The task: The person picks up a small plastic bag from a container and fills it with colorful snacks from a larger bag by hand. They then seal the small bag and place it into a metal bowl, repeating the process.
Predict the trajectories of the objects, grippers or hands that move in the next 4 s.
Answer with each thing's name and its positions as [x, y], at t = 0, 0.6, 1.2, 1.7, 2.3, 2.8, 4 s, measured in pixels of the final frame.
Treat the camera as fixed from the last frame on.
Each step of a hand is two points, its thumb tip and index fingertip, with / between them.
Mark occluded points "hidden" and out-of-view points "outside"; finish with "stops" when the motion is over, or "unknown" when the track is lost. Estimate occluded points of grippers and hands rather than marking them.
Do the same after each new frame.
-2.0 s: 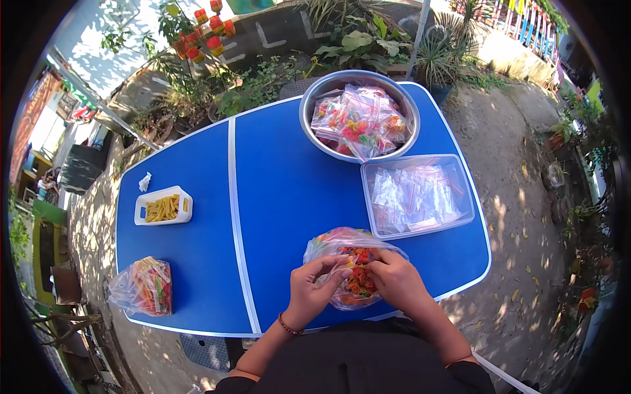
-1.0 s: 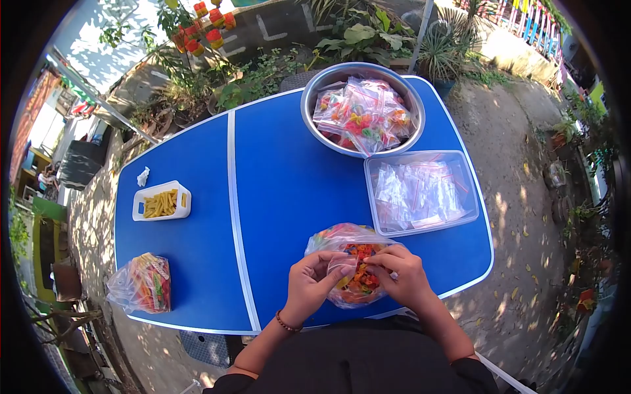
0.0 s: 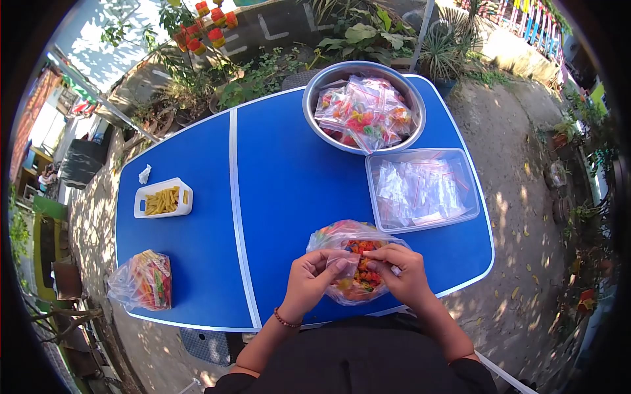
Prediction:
small clear zip bag: [344, 267] [339, 262] [334, 260] [335, 263] [356, 277] [337, 261] [344, 262]
left hand: [344, 264]/[347, 255] [337, 258]/[342, 246] [328, 252]/[332, 243] [335, 258]/[334, 244] [358, 279]/[363, 264] [322, 244]/[335, 238] [342, 260]/[339, 249]
right hand: [371, 267]/[369, 261] [372, 276]/[367, 268] [364, 276]/[365, 270] [364, 274]/[363, 264] [372, 274]/[368, 270] [373, 291]/[375, 287] [377, 268]/[366, 253]

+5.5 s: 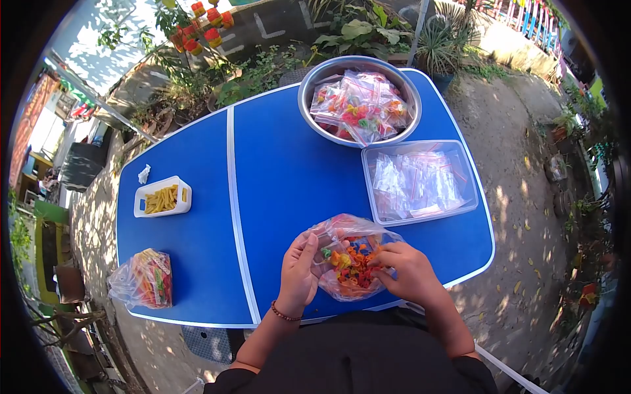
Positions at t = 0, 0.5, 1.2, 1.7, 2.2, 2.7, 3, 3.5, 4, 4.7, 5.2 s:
small clear zip bag: [333, 250] [341, 259] [341, 257] [337, 255] [342, 252] [346, 249] [347, 249] [346, 249] [343, 250] [335, 244] [335, 245]
left hand: [309, 235]/[326, 226] [348, 261]/[347, 251] [345, 260]/[342, 247] [323, 243]/[332, 228] [344, 264]/[339, 229] [349, 271]/[339, 229] [347, 272]/[340, 230] [346, 273]/[341, 231] [343, 272]/[336, 229] [338, 270]/[329, 226] [338, 270]/[328, 228]
right hand: [380, 274]/[374, 263] [381, 255]/[377, 246] [372, 274]/[375, 266] [373, 266]/[375, 262] [370, 265]/[367, 253] [368, 269]/[371, 253] [366, 273]/[369, 255] [366, 277]/[373, 256] [378, 268]/[376, 260] [357, 283]/[359, 269] [343, 271]/[343, 257]

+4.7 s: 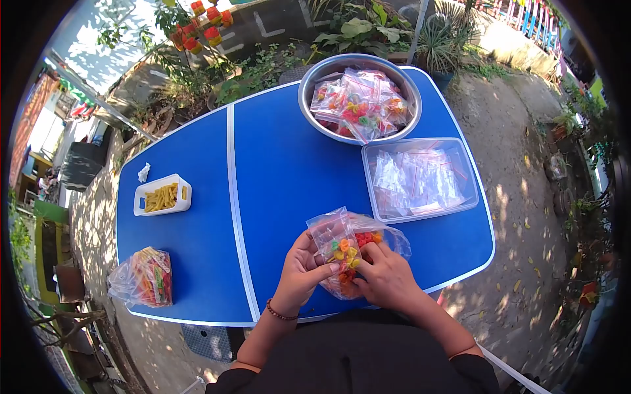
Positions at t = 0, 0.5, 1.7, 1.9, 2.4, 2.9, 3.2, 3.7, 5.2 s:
small clear zip bag: [335, 241] [336, 242] [350, 266] [358, 263] [363, 262] [359, 267] [362, 271] [358, 269] [352, 100]
left hand: [338, 267]/[329, 223] [338, 267]/[328, 225] [357, 269]/[355, 252] [353, 265]/[359, 253] [350, 264]/[352, 252] [350, 261]/[347, 257] [358, 267]/[354, 263] [358, 267]/[354, 265] [319, 219]/[320, 200]
right hand: [358, 280]/[359, 266] [343, 268]/[344, 255] [373, 264]/[368, 256] [374, 268]/[367, 255] [379, 263]/[381, 253] [377, 266]/[380, 260] [375, 268]/[375, 262] [375, 265]/[373, 260] [383, 117]/[378, 103]

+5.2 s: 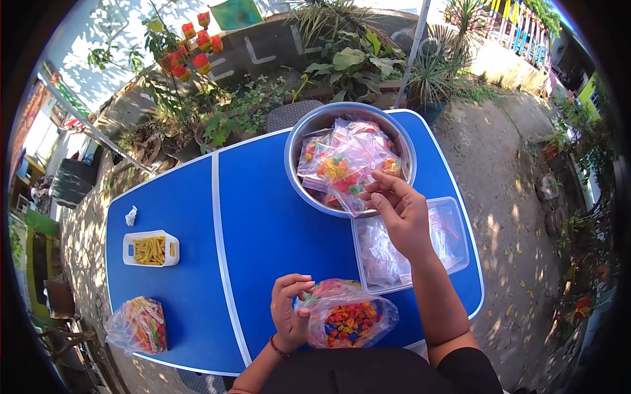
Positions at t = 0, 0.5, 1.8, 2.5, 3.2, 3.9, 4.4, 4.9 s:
small clear zip bag: hidden [366, 298] [351, 349] [333, 336] [345, 343] [338, 336] [336, 335] [345, 342]
left hand: [306, 309]/[308, 283] [352, 317]/[350, 302] [347, 341]/[356, 318] [329, 324]/[339, 313] [348, 339]/[345, 329] [341, 330]/[345, 319] [339, 331]/[342, 323] [349, 342]/[347, 326]
right hand: [375, 194]/[371, 175] [385, 292]/[379, 282] [363, 338]/[358, 329] [354, 326]/[350, 321] [354, 339]/[356, 335] [367, 322]/[359, 316] [358, 326]/[354, 320] [359, 336]/[360, 334]

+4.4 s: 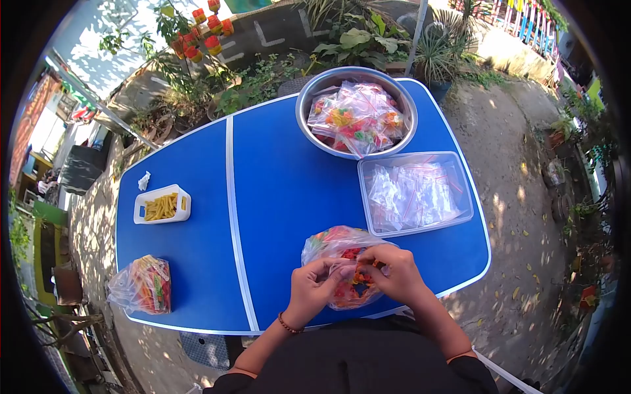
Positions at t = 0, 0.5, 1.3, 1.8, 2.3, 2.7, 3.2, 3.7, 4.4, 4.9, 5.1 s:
small clear zip bag: [343, 275] [352, 282] [338, 271] [353, 280] [335, 270] [337, 270] [346, 274] [353, 280] [330, 266] [338, 267] [340, 271]
left hand: [346, 269]/[349, 262] [356, 282]/[355, 266] [336, 263]/[343, 257] [353, 278]/[353, 267] [330, 255]/[337, 249] [335, 260]/[334, 247] [349, 273]/[349, 263] [355, 284]/[356, 265] [330, 260]/[331, 251] [336, 262]/[337, 253] [332, 258]/[342, 251]
right hand: [365, 268]/[361, 260] [367, 275]/[368, 270] [361, 275]/[359, 269] [362, 274]/[365, 267] [359, 281]/[360, 273] [360, 281]/[362, 274] [375, 262]/[372, 254] [367, 277]/[364, 268] [351, 290]/[350, 271] [366, 277]/[364, 264] [368, 272]/[366, 263]

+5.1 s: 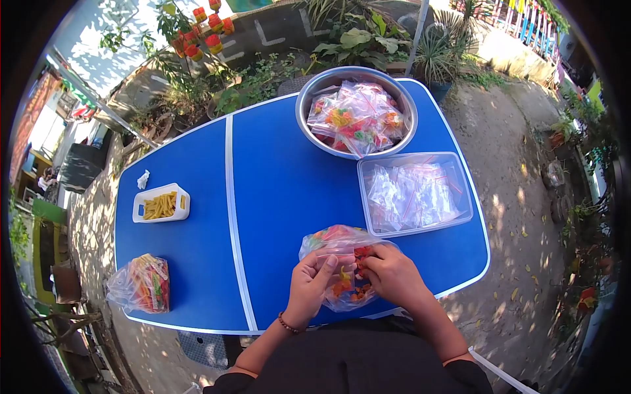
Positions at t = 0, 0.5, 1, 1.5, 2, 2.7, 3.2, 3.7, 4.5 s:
small clear zip bag: [339, 271] [339, 271] [352, 281] [339, 272] [337, 269] [337, 268] [344, 272] [353, 279] [320, 277]
left hand: [331, 258]/[341, 251] [330, 254]/[342, 247] [354, 280]/[352, 265] [326, 256]/[343, 249] [320, 252]/[339, 242] [330, 261]/[334, 239] [344, 270]/[346, 264] [356, 282]/[357, 267] [321, 275]/[319, 262]
right hand: [367, 272]/[365, 264] [370, 272]/[368, 262] [367, 279]/[366, 271] [373, 272]/[371, 265] [374, 268]/[371, 261] [372, 279]/[375, 268] [367, 272]/[370, 264] [369, 270]/[366, 263] [322, 266]/[312, 246]

